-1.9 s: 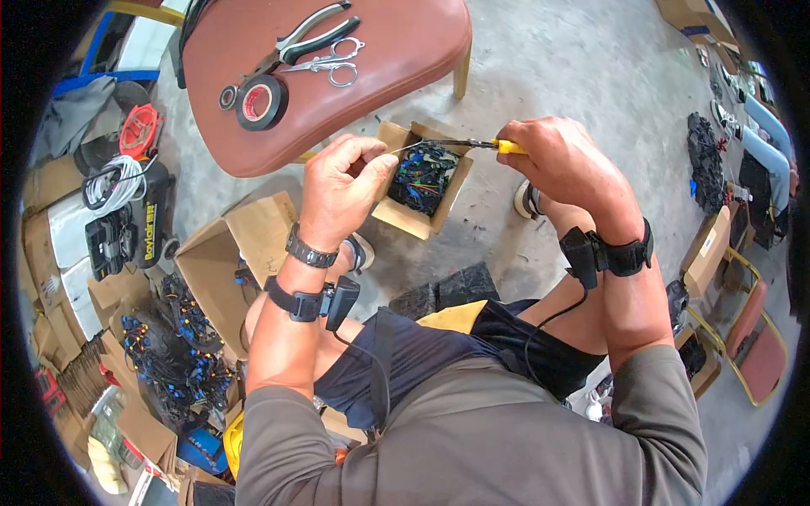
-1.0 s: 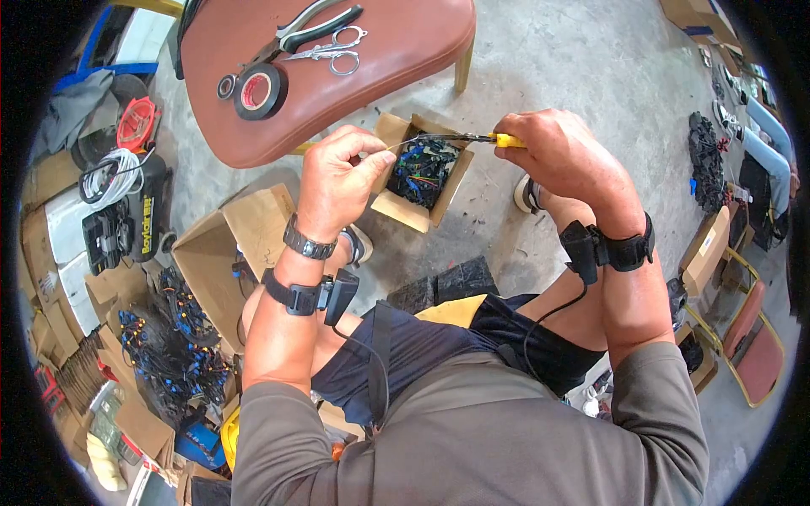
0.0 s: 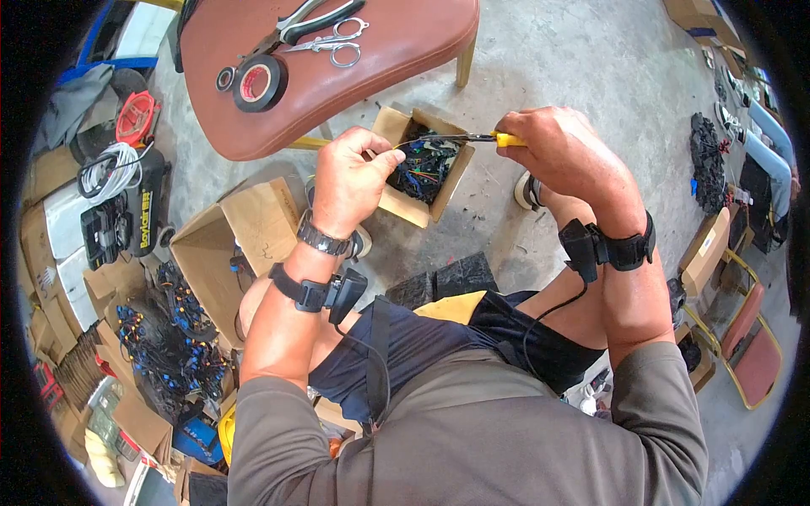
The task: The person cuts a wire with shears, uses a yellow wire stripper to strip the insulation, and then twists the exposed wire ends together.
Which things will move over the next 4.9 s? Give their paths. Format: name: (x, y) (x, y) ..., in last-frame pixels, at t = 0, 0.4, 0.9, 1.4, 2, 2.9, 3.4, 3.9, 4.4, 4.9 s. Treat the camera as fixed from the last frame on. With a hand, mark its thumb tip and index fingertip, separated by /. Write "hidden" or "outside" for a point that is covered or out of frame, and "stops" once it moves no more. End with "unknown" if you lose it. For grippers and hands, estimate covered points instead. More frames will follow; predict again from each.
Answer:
yellow-handled wire stripper: (501, 139) (503, 133) (498, 135) (497, 131) (489, 131) outside stops
thin yellow wire: (400, 147) (396, 137) (395, 138) (390, 133) (397, 137) (372, 125) (354, 132) (382, 160) (383, 147) (394, 145)
left hand: (398, 155)/(388, 152) (393, 145)/(387, 143) (391, 146)/(391, 140) (386, 139)/(387, 135) (392, 143)/(391, 139) (365, 128)/(377, 119) (348, 130)/(361, 124) (371, 144)/(380, 144) (394, 153)/(381, 157) (394, 151)/(381, 160)
right hand: (509, 150)/(512, 138) (505, 143)/(511, 134) (507, 144)/(506, 130) (503, 143)/(500, 124) (494, 144)/(497, 128) (410, 28)/outside (347, 105)/(343, 107) (363, 93)/(366, 98) (375, 127)/(375, 119) (385, 93)/(389, 90)

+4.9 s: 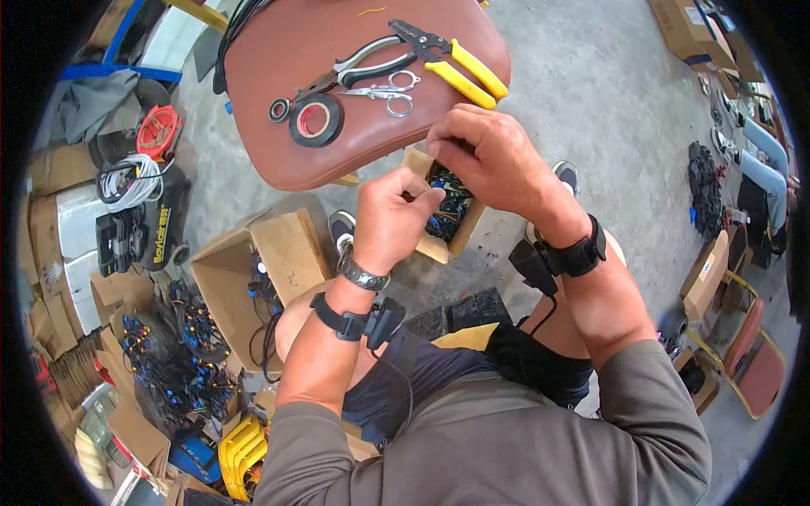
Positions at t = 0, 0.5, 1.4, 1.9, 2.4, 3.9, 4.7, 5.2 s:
thin yellow wire: (437, 190) (435, 187) (426, 204) (437, 208) (448, 203) (413, 157) (414, 173) (413, 163)
left hand: (436, 195)/(426, 202) (443, 193)/(429, 198) (445, 196)/(445, 188) (441, 192)/(438, 181) (437, 189)/(444, 191) (411, 163)/(403, 170) (393, 157)/(388, 151) (381, 155)/(384, 152)
right hand: (441, 147)/(443, 144) (430, 174)/(424, 171) (423, 185)/(426, 181) (427, 172)/(432, 167) (427, 164)/(427, 166) (414, 193)/(407, 161) (433, 179)/(427, 170) (431, 170)/(427, 158)

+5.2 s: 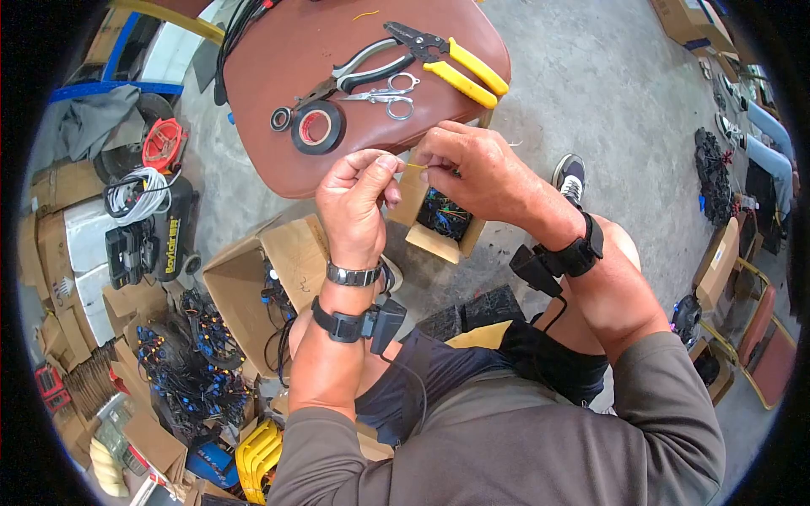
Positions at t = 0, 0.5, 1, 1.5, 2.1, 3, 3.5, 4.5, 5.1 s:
thin yellow wire: (416, 166) (415, 160) (414, 161) (415, 164) (414, 150) (430, 158) (434, 160) (446, 173) (451, 186)
left hand: (384, 159)/(387, 156) (378, 158)/(382, 153) (387, 161)/(386, 156) (395, 163)/(394, 158) (389, 149)/(401, 174) (409, 167)/(412, 168) (415, 170)/(414, 174) (423, 175)/(428, 202) (430, 191)/(429, 187)
right hand: (435, 172)/(431, 160) (433, 162)/(417, 143) (429, 172)/(419, 150) (428, 168)/(418, 152) (432, 161)/(417, 144) (446, 155)/(440, 145) (447, 157)/(429, 145) (457, 163)/(443, 151) (467, 181)/(446, 158)

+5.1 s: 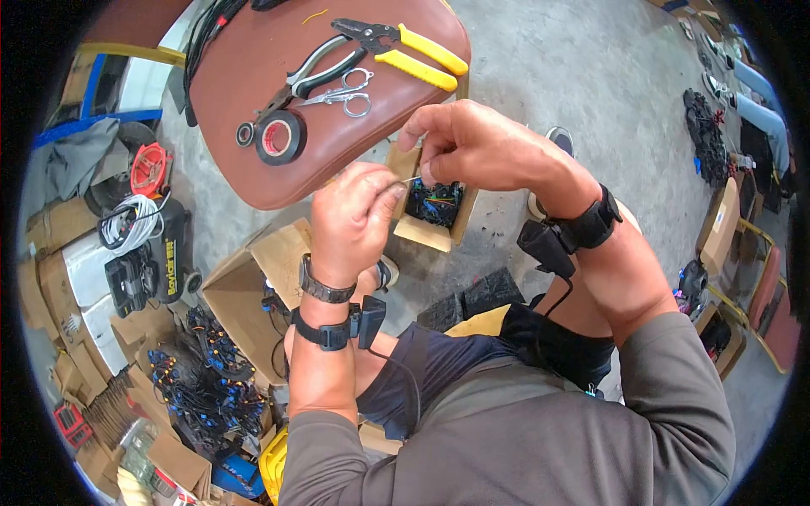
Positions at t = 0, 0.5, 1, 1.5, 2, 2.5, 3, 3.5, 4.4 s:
thin yellow wire: (416, 178) (411, 168) (407, 169) (409, 165) (420, 180) (405, 171) (408, 171) (412, 182) (400, 168)
left hand: (395, 186)/(393, 182) (368, 168)/(379, 189) (375, 165)/(387, 196) (384, 177)/(391, 181) (392, 190)/(393, 183) (366, 161)/(387, 197) (390, 178)/(399, 187) (394, 189)/(393, 179) (371, 172)/(381, 184)
right hand: (432, 170)/(408, 150) (431, 160)/(406, 134) (419, 153)/(399, 137) (425, 155)/(401, 129) (436, 178)/(410, 154) (425, 157)/(400, 138) (425, 162)/(399, 139) (426, 178)/(400, 156) (415, 158)/(398, 143)

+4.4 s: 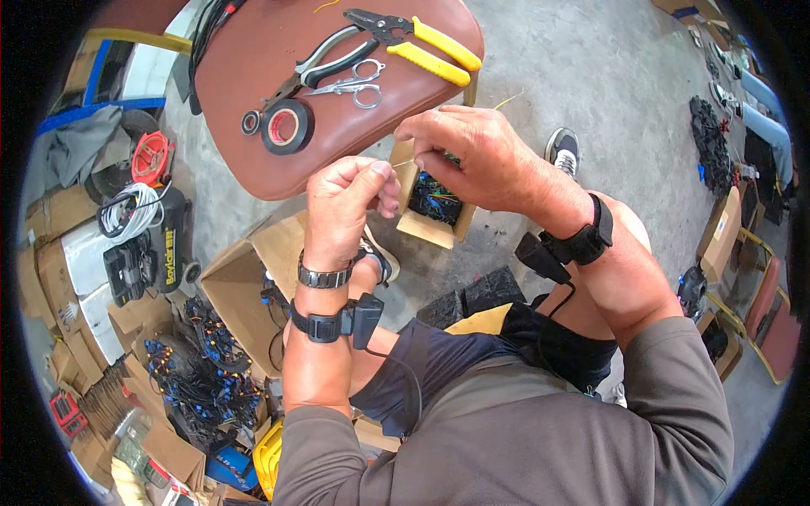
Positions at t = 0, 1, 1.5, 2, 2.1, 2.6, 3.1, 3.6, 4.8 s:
left hand: (380, 165)/(389, 178) (394, 180)/(395, 178) (391, 176)/(388, 170) (359, 151)/(376, 175) (364, 150)/(384, 181) (388, 173)/(391, 174) (389, 178)/(388, 176) (382, 171)/(382, 163) (397, 171)/(403, 176)
right hand: (425, 152)/(410, 136) (426, 153)/(411, 136) (434, 160)/(412, 135) (431, 146)/(410, 120) (427, 148)/(403, 125) (429, 149)/(406, 128) (435, 158)/(411, 132) (438, 163)/(410, 139) (431, 160)/(409, 132)

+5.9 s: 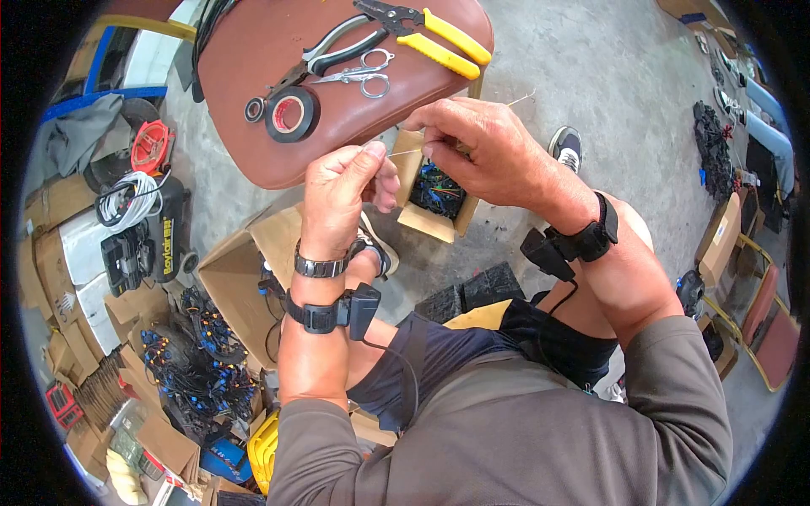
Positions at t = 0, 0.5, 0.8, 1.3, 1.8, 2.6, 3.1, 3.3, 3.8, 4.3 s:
left hand: (375, 144)/(388, 171) (388, 158)/(395, 163) (392, 164)/(396, 162) (389, 164)/(391, 156) (368, 150)/(368, 157) (394, 157)/(400, 170) (393, 163)/(396, 165) (398, 169)/(397, 165) (404, 171)/(397, 155) (384, 141)/(394, 172)

